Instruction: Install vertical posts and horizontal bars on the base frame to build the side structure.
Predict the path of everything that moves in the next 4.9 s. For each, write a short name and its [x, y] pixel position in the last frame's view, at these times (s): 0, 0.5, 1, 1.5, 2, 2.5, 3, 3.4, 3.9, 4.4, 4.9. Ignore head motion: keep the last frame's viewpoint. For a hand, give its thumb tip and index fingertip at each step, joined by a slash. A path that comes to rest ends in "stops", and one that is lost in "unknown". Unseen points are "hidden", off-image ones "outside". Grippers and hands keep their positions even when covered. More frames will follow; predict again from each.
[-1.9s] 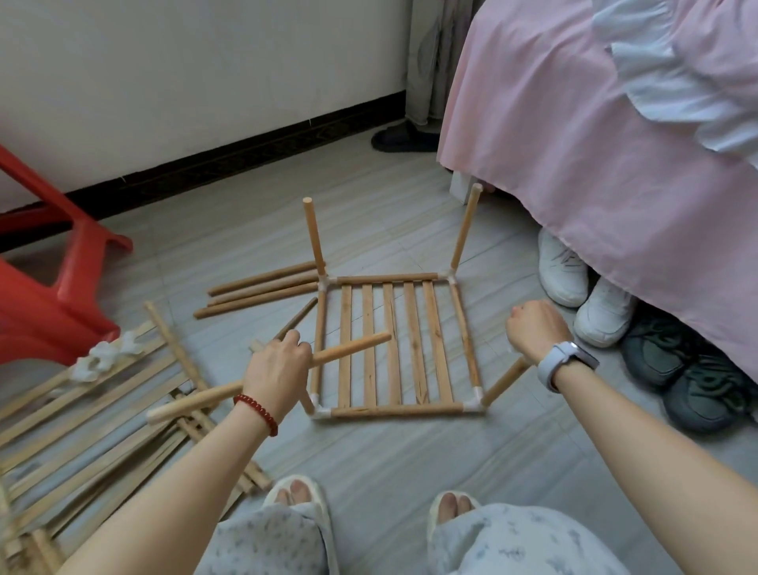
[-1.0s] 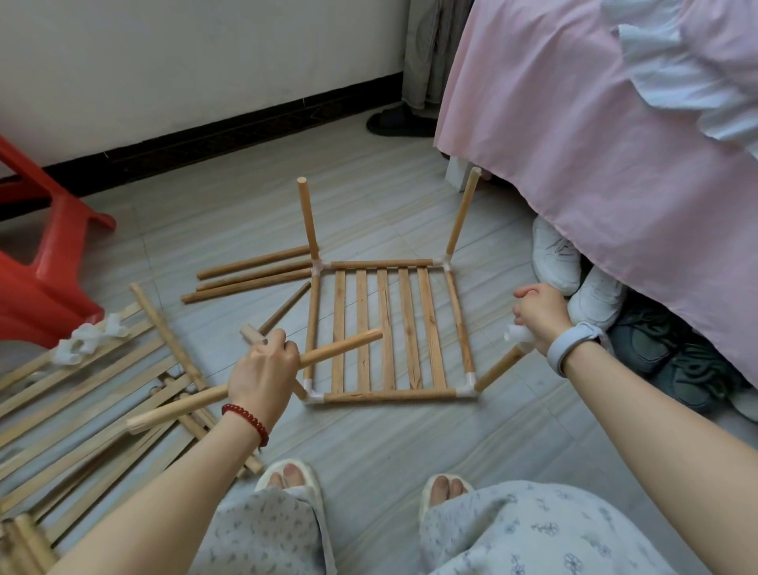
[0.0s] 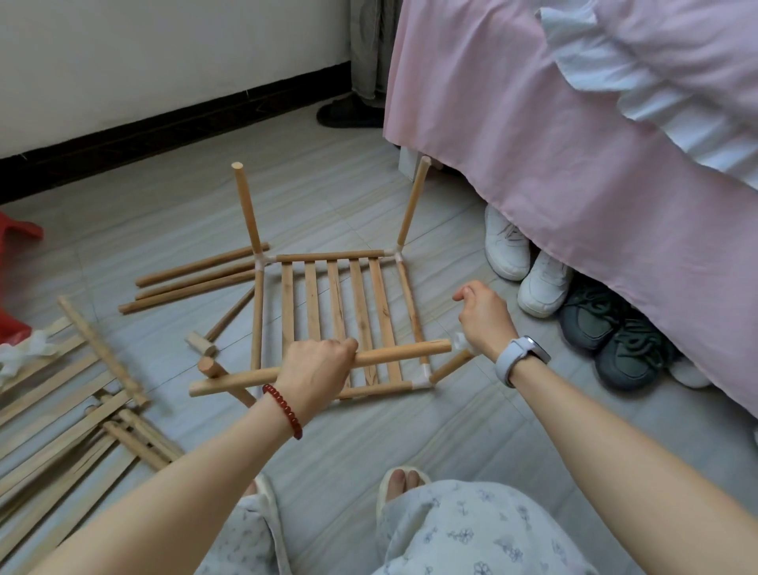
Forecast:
round wooden rod: [322, 366] [315, 352] [320, 344] [325, 339] [336, 342] [344, 338] [371, 322] hidden hidden hidden [251, 319]
white plastic corner connector: [463, 344] [464, 341] [466, 338] [461, 340] [464, 333] [466, 334] [494, 332] hidden hidden hidden hidden
white plastic corner connector: hidden hidden hidden hidden hidden hidden hidden hidden hidden [18, 353] [44, 300]
left hand: [344, 348]/[345, 353] [349, 336]/[347, 345] [356, 333]/[353, 335] [368, 333]/[356, 337] [373, 326]/[371, 336] [389, 325]/[380, 327] [238, 323]/[234, 291] outside outside [60, 343]/[65, 341] [32, 289]/[67, 278]
right hand: [473, 291]/[456, 295] [470, 286]/[453, 293] [471, 284]/[454, 293] [463, 284]/[447, 294] [466, 280]/[451, 293] [471, 284]/[456, 294] [343, 317]/[334, 316] [1, 384]/[49, 386] [34, 329]/[32, 317] [106, 298]/[109, 298] [160, 260]/[146, 275]

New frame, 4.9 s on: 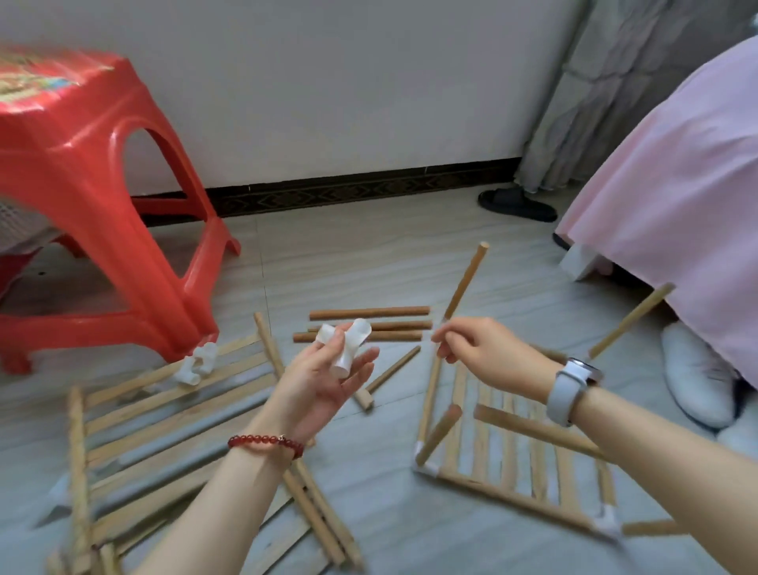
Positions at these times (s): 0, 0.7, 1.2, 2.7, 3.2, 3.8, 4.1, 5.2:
round wooden rod: [557, 435] [650, 473] [638, 471] [633, 470] [648, 479] [645, 474] [651, 481] [636, 470]
white plastic corner connector: [345, 344] [540, 461] [510, 432] [515, 424] [515, 450] [525, 452] [536, 458] [531, 461]
left hand: [345, 332]/[363, 325] [492, 411]/[489, 409] [468, 371]/[465, 405] [486, 372]/[465, 396] [476, 390]/[462, 416] [493, 392]/[476, 411] [499, 397]/[485, 423] [496, 395]/[488, 399]
right hand: [447, 331]/[428, 342] [542, 445]/[520, 426] [539, 442]/[536, 445] [552, 452]/[540, 447] [573, 461]/[551, 454] [565, 459]/[551, 456] [541, 460]/[546, 448] [544, 471]/[542, 453]

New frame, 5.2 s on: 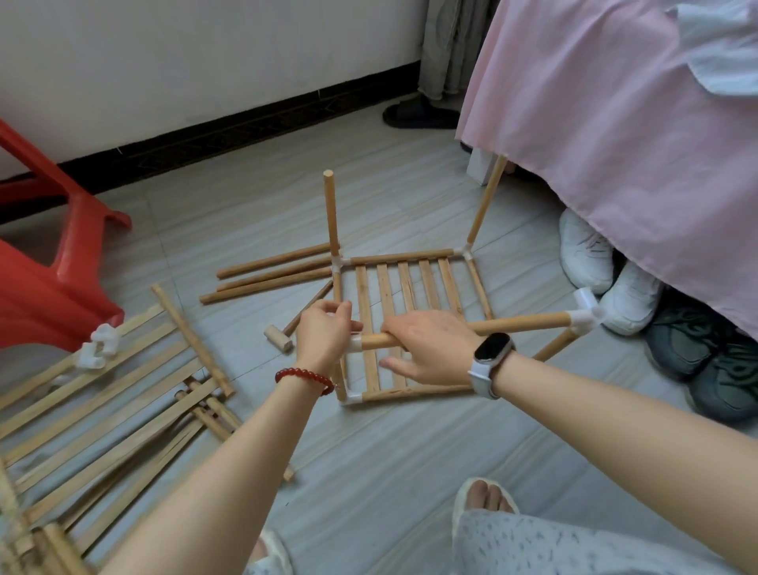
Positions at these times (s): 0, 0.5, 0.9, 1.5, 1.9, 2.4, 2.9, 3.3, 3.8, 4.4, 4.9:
slatted wooden base frame with posts: [411, 318] [420, 315] [404, 334] [418, 322] [418, 322] [418, 322] [418, 322] [418, 322] [418, 322] [416, 333] [431, 329]
round wooden rod: [464, 330] [448, 327] [428, 361] [438, 362] [438, 362] [438, 362] hidden hidden hidden hidden [578, 277]
white plastic corner connector: [586, 314] [585, 314] [593, 323] [606, 342] [617, 358] hidden hidden hidden hidden hidden [567, 178]
white plastic corner connector: [354, 343] hidden hidden hidden [327, 362] hidden hidden hidden hidden hidden [555, 370]
white plastic corner connector: [107, 338] [107, 338] [107, 338] [107, 338] [107, 338] [107, 338] [110, 334] [152, 307] [311, 151] [356, 176] [365, 221]
left hand: [344, 298]/[345, 303] [334, 294]/[343, 303] [311, 313]/[315, 329] [342, 320]/[330, 312] [132, 289]/[142, 280] [70, 394]/[72, 385] [113, 393]/[85, 370] [127, 391]/[98, 371] [295, 208]/[285, 181] [315, 219]/[322, 216] [315, 282]/[313, 277]
right hand: [375, 349]/[383, 336] [584, 282]/[575, 296] [550, 289]/[547, 309] [529, 314]/[528, 325] [272, 272]/[266, 278] [144, 323]/[144, 316] [105, 334]/[113, 324] [142, 305]/[151, 302] [307, 146]/[301, 139] [351, 171]/[346, 165] [362, 223]/[354, 216]

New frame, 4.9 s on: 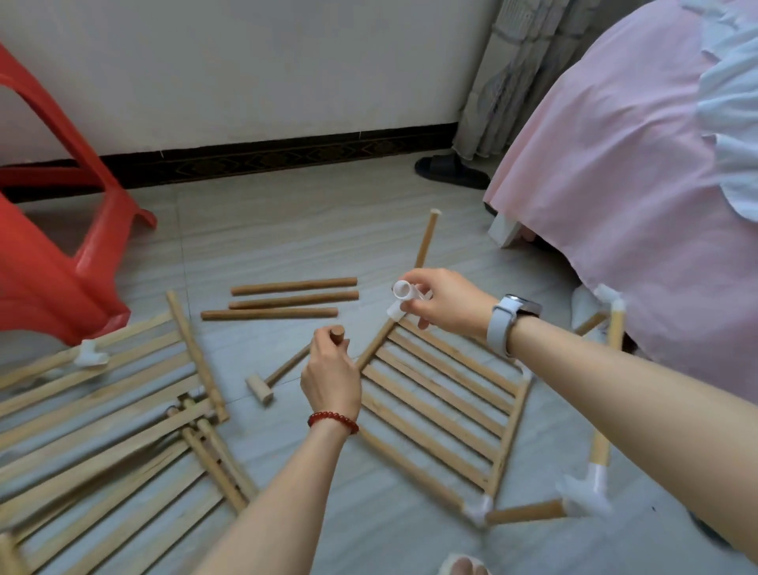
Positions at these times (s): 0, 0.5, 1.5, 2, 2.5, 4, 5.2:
slatted wooden base frame with posts: [438, 403] [470, 403] [467, 396] stops
round wooden rod: [608, 391] [660, 370] [672, 369] stops
white plastic corner connector: [611, 299] [624, 285] [632, 278] stops
white plastic corner connector: [585, 494] [702, 490] [720, 490] stops
white plastic corner connector: [405, 298] [450, 399] [430, 390] [427, 398] [435, 395] [434, 393] [427, 392]
left hand: [339, 343]/[337, 336] [423, 421]/[418, 416] [419, 381]/[426, 376] [414, 371]/[418, 374] [411, 399]/[420, 387] [419, 404]/[422, 389] [417, 404]/[412, 350]
right hand: [402, 299]/[393, 288] [445, 396]/[440, 365] [439, 383]/[430, 351] [422, 391]/[421, 367] [443, 385]/[440, 377] [425, 400]/[438, 363] [439, 399]/[425, 373]

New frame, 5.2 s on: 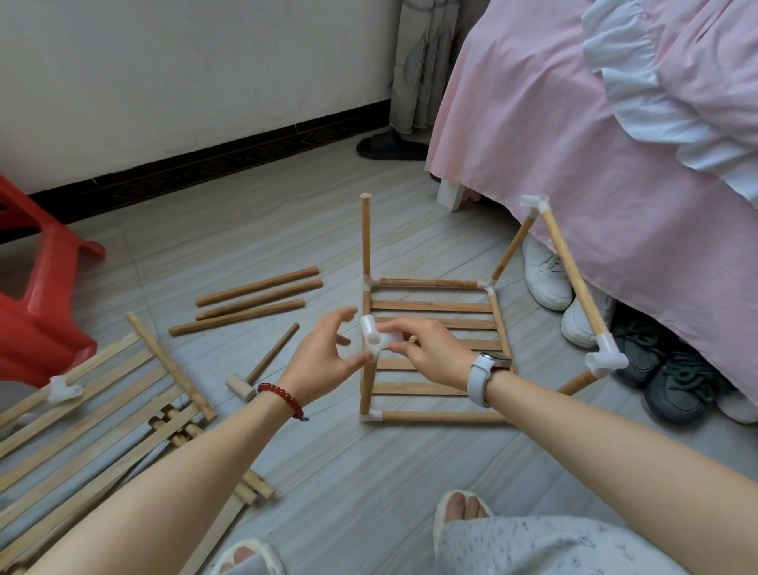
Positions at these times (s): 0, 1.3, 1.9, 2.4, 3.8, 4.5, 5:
white plastic corner connector: [606, 358] [606, 358] [606, 358] [606, 358] [606, 358] [606, 358] [623, 367]
white plastic corner connector: [375, 337] [383, 337] [383, 337] hidden [389, 342] stops
round wooden rod: [237, 318] [237, 318] [237, 318] [239, 329] [522, 344] [506, 354] [511, 352]
left hand: [372, 350]/[361, 305] [347, 361]/[356, 326] [197, 357]/[181, 335] [197, 380]/[176, 359] [387, 344]/[395, 333] [394, 357]/[395, 339] [543, 352]/[542, 341]
right hand: [389, 341]/[374, 322] [393, 318]/[385, 319] [267, 322]/[262, 309] [262, 322]/[255, 317] [467, 343]/[466, 335] [443, 352]/[431, 329] [595, 377]/[597, 320]

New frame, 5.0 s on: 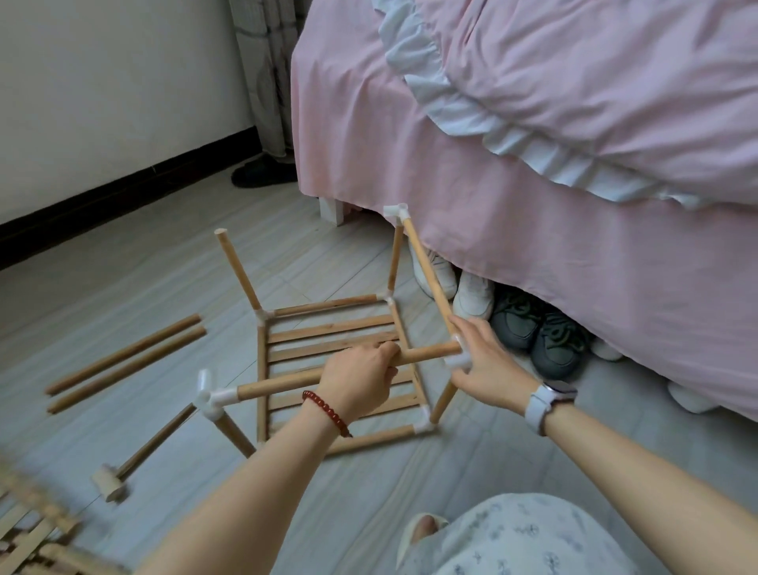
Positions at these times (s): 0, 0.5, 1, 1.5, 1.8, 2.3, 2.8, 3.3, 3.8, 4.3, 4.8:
white plastic corner connector: [459, 356] [463, 361] [461, 349] [476, 355] [469, 371] [468, 358] [471, 362] [462, 357] [472, 372] [490, 382] [480, 373]
round wooden rod: [346, 371] [370, 400] [370, 400] [370, 400] [370, 400] [370, 400] [370, 400] [364, 402] [349, 404] [347, 394] [344, 392]
left hand: [396, 358]/[398, 346] [417, 374]/[409, 379] [446, 294]/[454, 318] [443, 294]/[449, 319] [444, 398]/[455, 385] [468, 388]/[456, 389] [469, 389]/[470, 396] [437, 411]/[413, 408] [423, 411]/[408, 407] [419, 393]/[395, 389] [414, 394]/[389, 388]
right hand: [451, 368]/[445, 313] [451, 355]/[443, 364] [447, 347]/[444, 354] [449, 369]/[457, 366] [459, 372]/[466, 343] [444, 351]/[460, 368] [464, 365]/[466, 368] [450, 375]/[468, 361] [501, 376]/[469, 385] [478, 351]/[478, 378] [470, 332]/[477, 359]

